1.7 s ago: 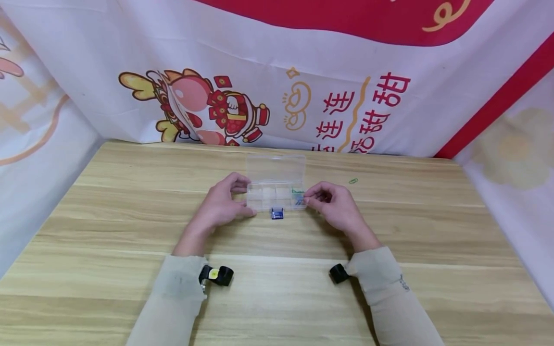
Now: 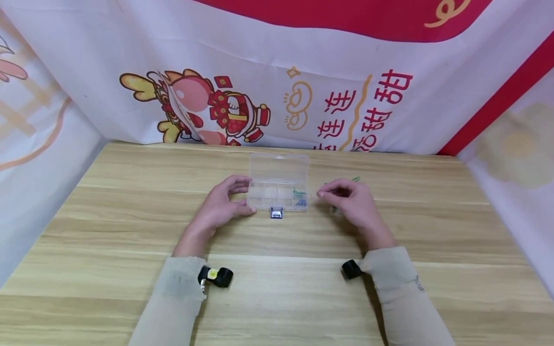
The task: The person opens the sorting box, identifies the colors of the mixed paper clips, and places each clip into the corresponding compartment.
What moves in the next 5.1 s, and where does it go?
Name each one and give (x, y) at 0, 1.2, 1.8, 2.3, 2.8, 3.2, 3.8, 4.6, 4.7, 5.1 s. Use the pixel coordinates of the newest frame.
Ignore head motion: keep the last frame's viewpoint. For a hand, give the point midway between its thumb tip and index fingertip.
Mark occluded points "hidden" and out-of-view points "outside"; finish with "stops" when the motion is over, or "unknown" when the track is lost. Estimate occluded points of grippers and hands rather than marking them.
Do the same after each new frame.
blue paper clip: (334, 209) (335, 208) (333, 207) (334, 199) (327, 194) (306, 198) (305, 199) (303, 201) (303, 201) hidden
right hand: (315, 193) (334, 208) (335, 209) (335, 200) (326, 195) (308, 198) (305, 199) (304, 199) (304, 199) (314, 194)

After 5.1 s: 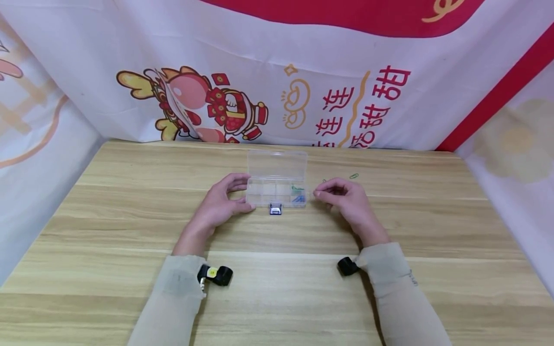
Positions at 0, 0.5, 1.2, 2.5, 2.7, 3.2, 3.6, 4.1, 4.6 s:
right hand: (312, 191) (348, 177) (342, 185) (343, 186) (342, 186) (343, 182) stops

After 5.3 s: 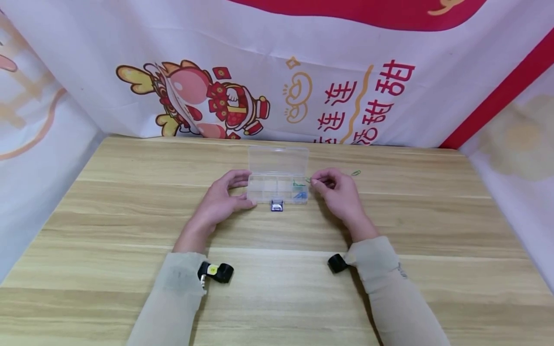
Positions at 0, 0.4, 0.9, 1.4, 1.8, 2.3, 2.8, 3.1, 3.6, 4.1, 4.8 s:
green paper clip: (356, 173) (356, 173) (356, 173) (355, 173) (355, 173) (354, 173) (354, 172) (354, 171) (353, 170) (316, 175) (300, 182)
right hand: (309, 179) (302, 180) (305, 180) (349, 170) (354, 170) (355, 175) (354, 173) (354, 170) (351, 169) (317, 174) (303, 178)

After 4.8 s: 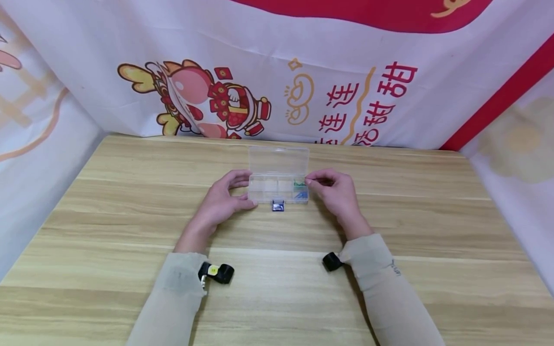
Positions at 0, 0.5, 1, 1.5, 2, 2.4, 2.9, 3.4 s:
right hand: (303, 179) (303, 180) (331, 171) (329, 179) (327, 181) (325, 182) (324, 178) unknown

